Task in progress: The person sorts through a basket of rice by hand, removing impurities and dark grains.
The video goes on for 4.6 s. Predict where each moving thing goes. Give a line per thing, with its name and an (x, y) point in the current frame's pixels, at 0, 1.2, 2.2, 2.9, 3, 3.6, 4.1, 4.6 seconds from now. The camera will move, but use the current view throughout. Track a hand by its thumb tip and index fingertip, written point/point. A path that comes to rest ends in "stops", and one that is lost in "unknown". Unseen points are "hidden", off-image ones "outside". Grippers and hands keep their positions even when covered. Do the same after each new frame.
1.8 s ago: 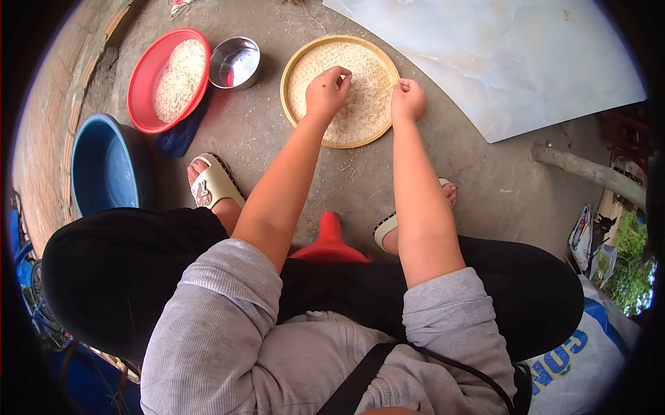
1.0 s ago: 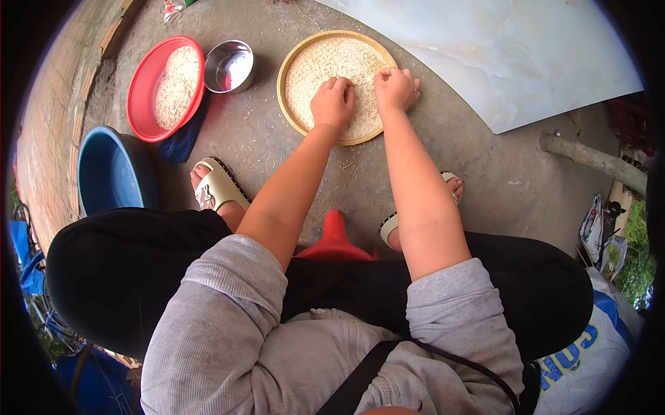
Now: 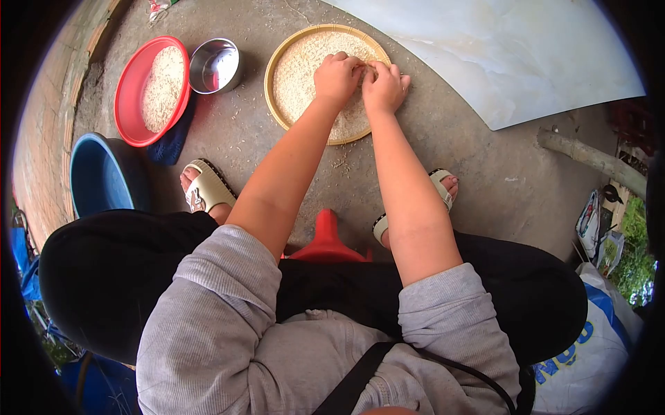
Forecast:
left hand: (360, 69)/(359, 67) (333, 54)/(333, 50) (353, 91)/(354, 87) (331, 66)/(334, 70) (321, 63)/(325, 64) (326, 70)/(334, 70) (312, 67)/(321, 66) (229, 54)/(236, 42)
right hand: (371, 71)/(373, 66) (369, 72)/(373, 70) (377, 66)/(381, 63) (381, 86)/(380, 83) (378, 86)/(378, 85) (373, 85)/(371, 85) (375, 80)/(376, 78) (340, 55)/(341, 55)

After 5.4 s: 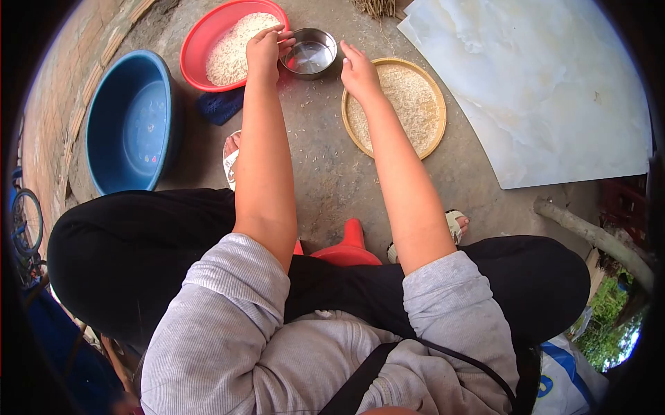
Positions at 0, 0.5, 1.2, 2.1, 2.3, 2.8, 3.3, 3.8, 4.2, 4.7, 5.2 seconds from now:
left hand: (278, 32)/(287, 27) (367, 75)/(368, 71) (390, 114)/(389, 109) (380, 95)/(381, 95) (387, 103)/(387, 102) (389, 115)/(388, 113) (389, 93)/(388, 92) (412, 118)/(411, 118) (411, 126)/(410, 121) (409, 96)/(415, 99) (395, 94)/(402, 104)
right hand: (340, 62)/(340, 45) (410, 108)/(419, 95) (418, 127)/(420, 118) (397, 115)/(400, 116) (413, 117)/(415, 119) (422, 116)/(423, 115) (430, 115)/(425, 116) (431, 116)/(425, 121) (430, 119)/(426, 117) (442, 127)/(440, 122) (420, 133)/(423, 129)

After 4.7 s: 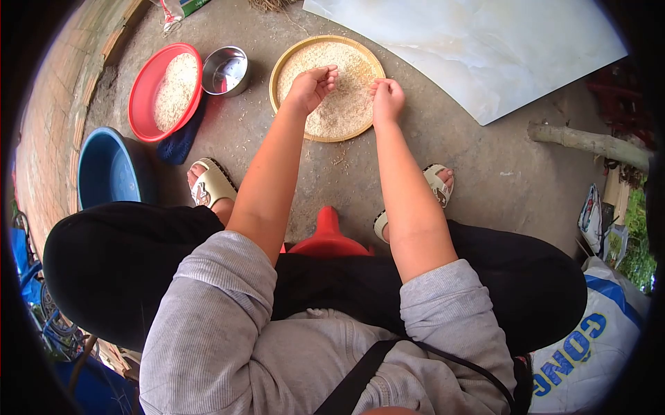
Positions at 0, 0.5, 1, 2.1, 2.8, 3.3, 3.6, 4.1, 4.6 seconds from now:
left hand: (327, 67)/(336, 68) (315, 72)/(326, 79) (325, 77)/(331, 73) (344, 89)/(341, 91) (317, 63)/(315, 80) (318, 69)/(319, 83) (317, 69)/(315, 84) (313, 72)/(296, 93) (317, 72)/(315, 84)
right hand: (378, 83)/(375, 79) (357, 98)/(357, 93) (359, 92)/(361, 91) (375, 81)/(374, 78) (365, 83)/(361, 88) (352, 96)/(355, 94) (348, 97)/(351, 95) (357, 85)/(359, 91) (362, 75)/(357, 92)

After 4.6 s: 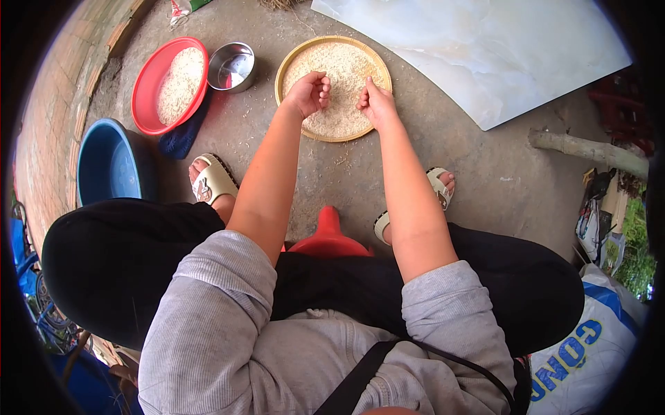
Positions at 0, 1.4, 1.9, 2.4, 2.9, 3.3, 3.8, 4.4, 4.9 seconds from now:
round yellow woven basket of rice: (334, 88) (334, 88) (334, 88) (334, 88) (334, 88) (334, 88) (334, 88) (335, 89) (347, 94)
left hand: (324, 72)/(322, 83) (328, 64)/(328, 69) (322, 62)/(326, 63) (301, 58)/(313, 55) (212, 54)/(218, 55) (211, 60)/(218, 51) (229, 60)/(234, 47) (284, 79)/(275, 74) (295, 72)/(291, 67)
right hand: (368, 77)/(363, 93) (363, 92)/(367, 89) (363, 93)/(366, 94) (356, 65)/(353, 61) (254, 41)/(248, 46) (227, 32)/(219, 47) (298, 39)/(297, 32) (389, 89)/(396, 85) (401, 106)/(406, 104)

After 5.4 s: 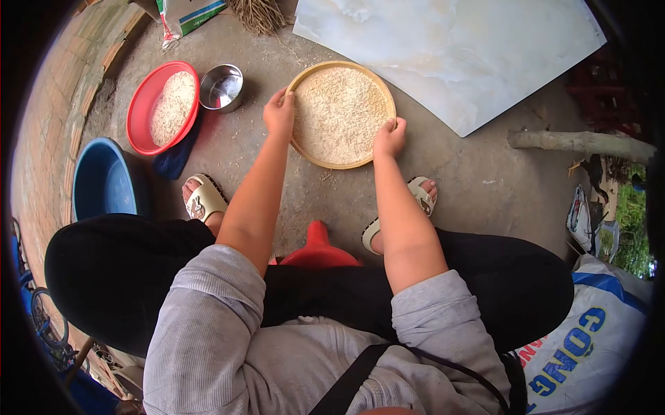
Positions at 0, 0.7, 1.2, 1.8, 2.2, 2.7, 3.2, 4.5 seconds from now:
round yellow woven basket of rice: (340, 115) (312, 107) (337, 114) (323, 113) stops
left hand: (292, 94)/(289, 90) (263, 90)/(261, 86) (289, 97)/(284, 93) (322, 97)/(328, 89) (333, 116)/(336, 110) (333, 96)/(334, 97) (340, 98)/(349, 94) (329, 94)/(327, 94)
right hand: (391, 121)/(394, 120) (363, 109)/(367, 107) (389, 117)/(389, 116) (377, 117)/(377, 118) (376, 116)/(376, 118) (363, 98)/(350, 98) (357, 99)/(342, 98) (364, 94)/(336, 89)

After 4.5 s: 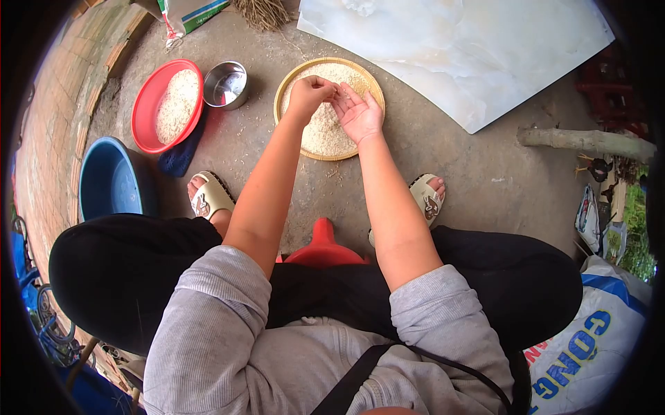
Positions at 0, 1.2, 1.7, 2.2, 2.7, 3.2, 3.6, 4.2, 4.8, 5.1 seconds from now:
left hand: (334, 89)/(332, 89) (307, 91)/(304, 88) (329, 99)/(323, 94) (334, 98)/(328, 92) (339, 100)/(339, 102) (340, 115)/(342, 109) (341, 98)/(341, 99) (332, 65)/(338, 75) (317, 99)/(317, 97) (337, 118)/(339, 113)
right hand: (369, 90)/(341, 84) (340, 82)/(324, 76) (356, 82)/(335, 73) (352, 80)/(331, 76) (355, 82)/(333, 79) (348, 121)/(348, 115) (361, 112)/(363, 112) (359, 118)/(362, 114) (368, 111)/(368, 112) (367, 115)/(364, 111)

